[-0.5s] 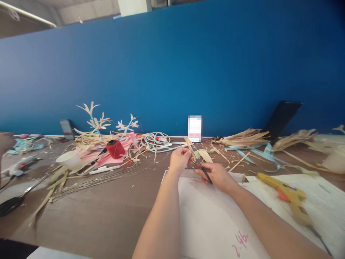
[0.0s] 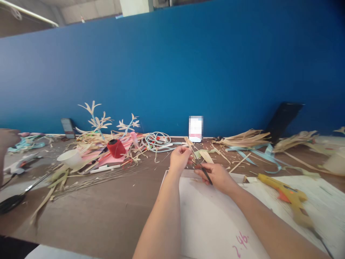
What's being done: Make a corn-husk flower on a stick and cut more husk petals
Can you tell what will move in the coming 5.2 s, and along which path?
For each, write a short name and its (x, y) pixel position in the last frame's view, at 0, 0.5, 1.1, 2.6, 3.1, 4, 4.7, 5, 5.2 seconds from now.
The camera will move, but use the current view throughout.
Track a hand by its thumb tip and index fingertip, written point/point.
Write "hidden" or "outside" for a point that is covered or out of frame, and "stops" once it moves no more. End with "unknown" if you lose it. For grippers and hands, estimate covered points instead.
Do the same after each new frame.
black-handled scissors: (202, 168) (202, 167) (201, 168) (202, 169) (202, 167) (201, 168) (217, 153) (214, 156) (211, 158)
small tan corn-husk strip: (189, 145) (188, 144) (187, 145) (189, 146) (189, 146) (188, 147) (188, 146) (195, 149) (197, 150)
left hand: (192, 149)/(190, 151) (190, 148)/(189, 150) (190, 149)/(189, 150) (190, 151)/(190, 152) (191, 150)/(190, 152) (187, 149)/(188, 151) (189, 150)/(188, 152) (196, 153)/(195, 155) (198, 154)/(196, 156)
right hand: (196, 172)/(194, 169) (196, 172)/(194, 169) (196, 172)/(194, 169) (194, 171)/(193, 170) (194, 170)/(194, 170) (194, 171)/(193, 171) (204, 158)/(206, 152) (204, 162)/(206, 150) (204, 163)/(206, 151)

